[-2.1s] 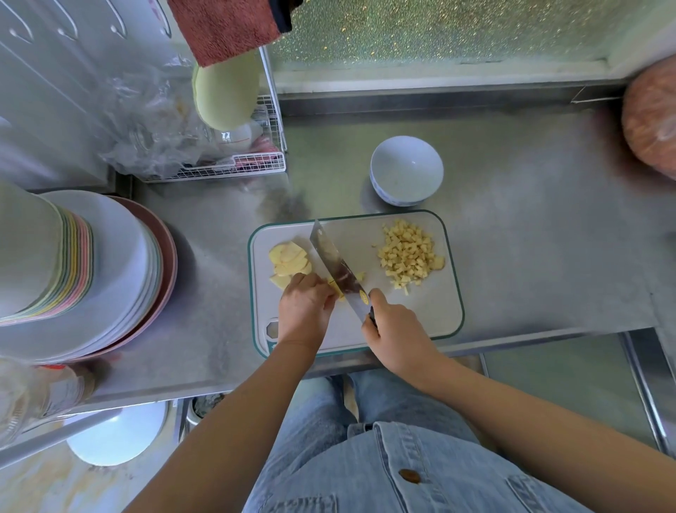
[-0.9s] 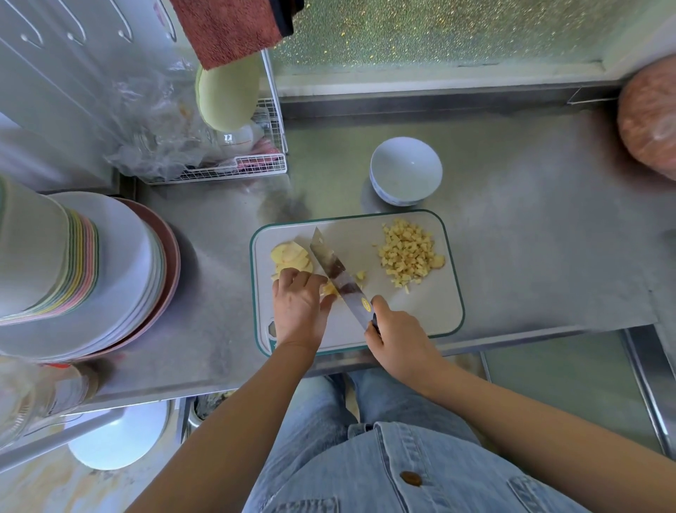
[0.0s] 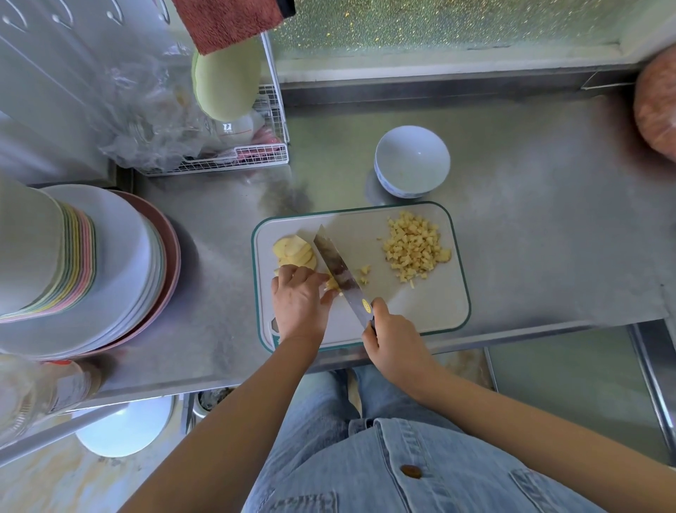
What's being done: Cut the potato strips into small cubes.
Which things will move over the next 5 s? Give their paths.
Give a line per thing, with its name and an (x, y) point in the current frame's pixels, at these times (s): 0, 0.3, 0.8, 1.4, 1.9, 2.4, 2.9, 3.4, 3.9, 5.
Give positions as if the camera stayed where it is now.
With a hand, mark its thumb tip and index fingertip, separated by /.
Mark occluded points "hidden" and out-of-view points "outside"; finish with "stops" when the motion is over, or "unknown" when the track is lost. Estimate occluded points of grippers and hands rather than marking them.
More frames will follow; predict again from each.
cleaver with black handle: (350, 286) (347, 285) (355, 281) (349, 285) (353, 285) (351, 284) (354, 288) (360, 282) (370, 309) (439, 282)
pile of diced potato: (414, 246) (414, 246) (414, 246) (414, 246) (414, 246) (414, 246) (414, 246) (414, 246) (414, 246) (400, 247)
left hand: (331, 297)/(325, 287) (332, 297)/(325, 288) (324, 297)/(320, 286) (324, 298)/(322, 290) (330, 295)/(326, 289) (332, 295)/(327, 289) (330, 287)/(326, 283) (322, 282)/(321, 273) (310, 293)/(309, 275) (404, 263)/(397, 237)
right hand: (369, 322)/(371, 317) (368, 320)/(370, 314) (375, 316)/(379, 312) (371, 322)/(374, 317) (376, 320)/(377, 314) (374, 319)/(376, 314) (377, 320)/(381, 321) (379, 317)/(382, 314) (390, 337)/(398, 342) (443, 309)/(444, 313)

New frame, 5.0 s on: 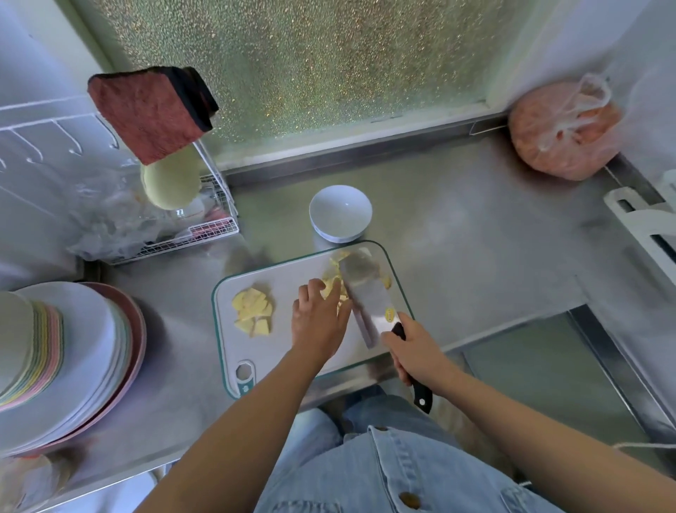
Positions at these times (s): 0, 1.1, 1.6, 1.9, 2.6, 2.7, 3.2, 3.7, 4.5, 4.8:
cleaver with black handle: (375, 307) (318, 318) (313, 323) (311, 326) (302, 335) (301, 333) (282, 323) (314, 328) (351, 309) (314, 339)
pile of diced potato: (340, 283) (353, 276) (353, 276) (353, 276) (353, 276) (353, 276) (353, 276) (353, 276) (360, 280) (350, 288)
left hand: (345, 296)/(338, 276) (292, 301)/(310, 306) (281, 294)/(300, 305) (277, 299)/(294, 313) (268, 313)/(281, 321) (266, 316)/(282, 324) (247, 309)/(272, 323) (276, 346)/(281, 335) (269, 345)/(277, 337) (256, 352)/(267, 340)
right hand: (383, 329)/(384, 333) (336, 299)/(323, 300) (334, 292)/(316, 287) (326, 290)/(312, 282) (295, 287)/(291, 277) (301, 283)/(297, 271) (308, 366)/(310, 328) (330, 350)/(340, 357) (366, 330)/(375, 342) (334, 361)/(348, 371)

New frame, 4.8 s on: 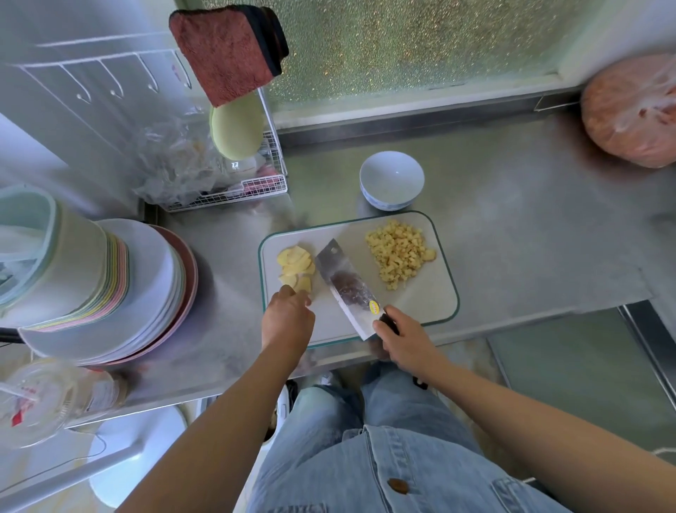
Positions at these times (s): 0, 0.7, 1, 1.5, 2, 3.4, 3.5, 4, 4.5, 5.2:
cleaver with black handle: (357, 299) (375, 296) (409, 275) (403, 276) (396, 259) (373, 257) (373, 257) (364, 261) stops
pile of diced potato: (398, 253) (398, 253) (406, 242) (406, 243) (406, 236) (404, 243) stops
left hand: (298, 306)/(308, 297) (302, 307)/(306, 296) (305, 306)/(303, 294) (318, 306)/(312, 295) (312, 300)/(305, 294) (315, 239)/(320, 232) (307, 238)/(312, 226) (281, 251)/(281, 249) (287, 270)/(288, 268) (286, 257)/(282, 256)
right hand: (375, 323)/(389, 333) (402, 313)/(419, 320) (434, 293)/(453, 298) (434, 288)/(448, 291) (419, 269)/(434, 272) (396, 279)/(404, 283) stops

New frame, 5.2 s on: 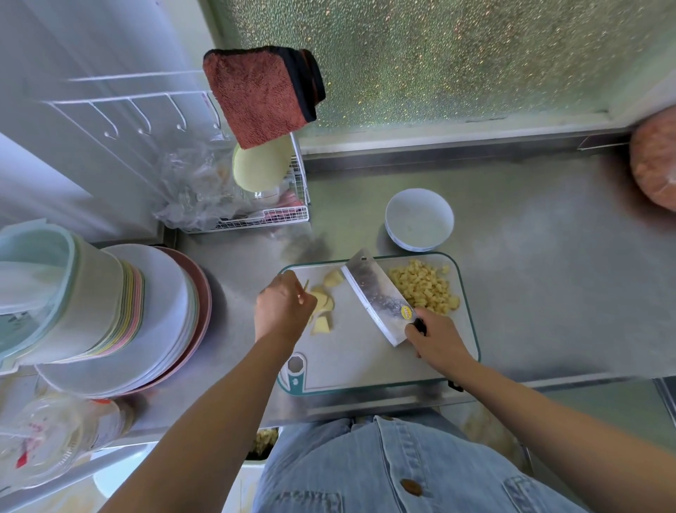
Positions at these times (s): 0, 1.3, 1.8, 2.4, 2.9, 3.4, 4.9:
cleaver with black handle: (384, 307) (387, 311) (380, 324) (405, 312) (405, 315) stops
large stacked potato slices: (319, 300) (315, 304) (324, 307) (334, 305) (368, 323) (364, 330) (364, 330)
left hand: (302, 297)/(298, 296) (303, 298)/(306, 295) (307, 298)/(313, 296) (323, 287)/(339, 291) (356, 316)/(354, 311) (354, 334)/(342, 306) (320, 313)/(333, 291)
right hand: (412, 328)/(421, 334) (414, 332)/(422, 338) (409, 342)/(422, 346) (428, 332)/(436, 340) (432, 335)/(437, 340) (437, 340)/(445, 348) (436, 341)/(450, 348)

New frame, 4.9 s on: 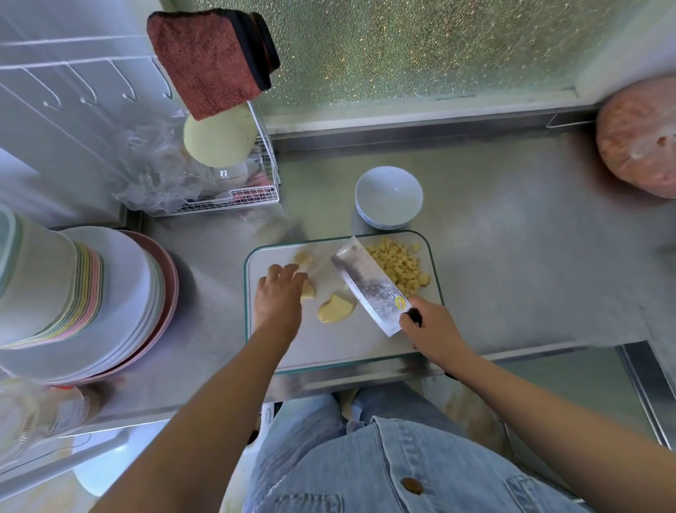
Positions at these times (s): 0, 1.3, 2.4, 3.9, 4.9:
cleaver with black handle: (379, 295) (385, 297) (374, 316) (378, 323) (370, 319)
left hand: (291, 293)/(304, 271) (338, 307)/(324, 282) (338, 311)/(327, 296) (331, 316)/(328, 315) (332, 308)/(333, 310)
right hand: (406, 316)/(418, 322) (413, 317)/(427, 323) (400, 331)/(412, 337) (402, 346)/(406, 346) (392, 341)/(395, 338)

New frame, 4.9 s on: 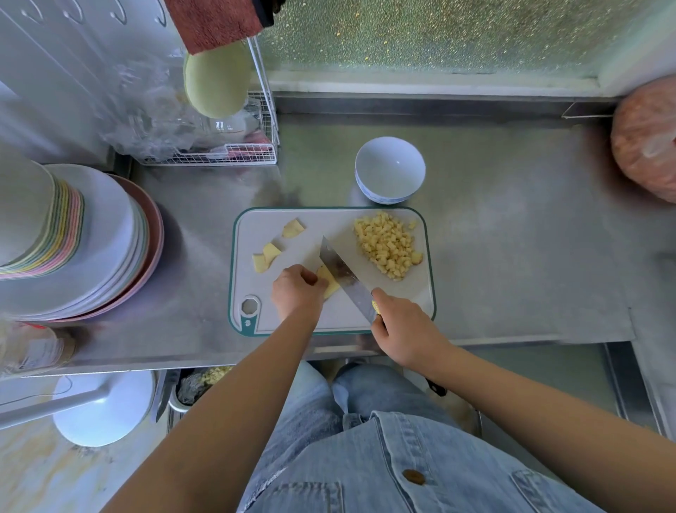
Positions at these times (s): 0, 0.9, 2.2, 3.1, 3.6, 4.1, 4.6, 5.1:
cleaver with black handle: (356, 289) (354, 290) (351, 288) (350, 291) (348, 296) (347, 292) (343, 294) (342, 297)
large stacked potato slices: (326, 281) (327, 283) (328, 287) (325, 290) (324, 290) (324, 291) (325, 290) (324, 297)
left hand: (320, 277)/(320, 278) (323, 282)/(320, 281) (320, 282)/(323, 285) (318, 286)/(319, 292) (314, 290)/(318, 291) stops
right hand: (376, 313)/(379, 310) (371, 316)/(375, 312) (370, 312)/(370, 305) (368, 316)/(373, 312) (363, 320)/(369, 316) (366, 317)/(367, 311) (360, 320)/(364, 316) (363, 322)/(366, 317)

